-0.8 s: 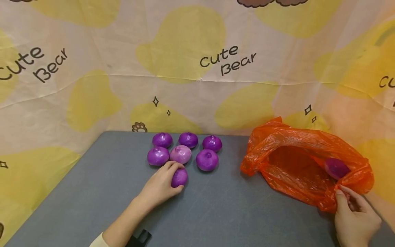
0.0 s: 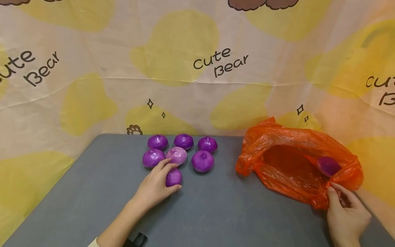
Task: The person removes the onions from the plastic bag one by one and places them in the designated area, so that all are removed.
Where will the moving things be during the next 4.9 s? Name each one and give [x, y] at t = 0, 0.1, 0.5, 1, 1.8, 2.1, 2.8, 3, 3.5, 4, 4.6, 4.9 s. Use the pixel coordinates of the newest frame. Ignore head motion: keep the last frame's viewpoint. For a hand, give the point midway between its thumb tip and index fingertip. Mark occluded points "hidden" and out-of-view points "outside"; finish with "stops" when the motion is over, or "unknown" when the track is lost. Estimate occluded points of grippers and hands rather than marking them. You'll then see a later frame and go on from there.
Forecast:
dark purple onion: [328, 166] [328, 166] [328, 166] [328, 166] [328, 166] [328, 166] [328, 166] [328, 166] [329, 168] [330, 168] [324, 172] [315, 170]
left hand: [177, 176] [177, 176] [195, 170] [254, 170] [307, 169] [313, 165] [321, 164] [320, 163] [329, 167] [335, 170] [329, 175] [320, 171]

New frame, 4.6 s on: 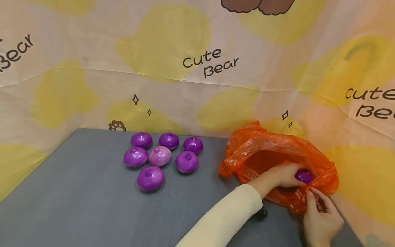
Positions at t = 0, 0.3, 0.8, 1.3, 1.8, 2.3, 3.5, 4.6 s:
dark purple onion: [304, 177] [296, 174] [286, 172] [280, 182] [250, 188] [211, 186] [193, 186] hidden
left hand: [308, 180] [300, 176] [289, 172] [283, 183] [253, 189] [214, 187] [193, 185] unknown

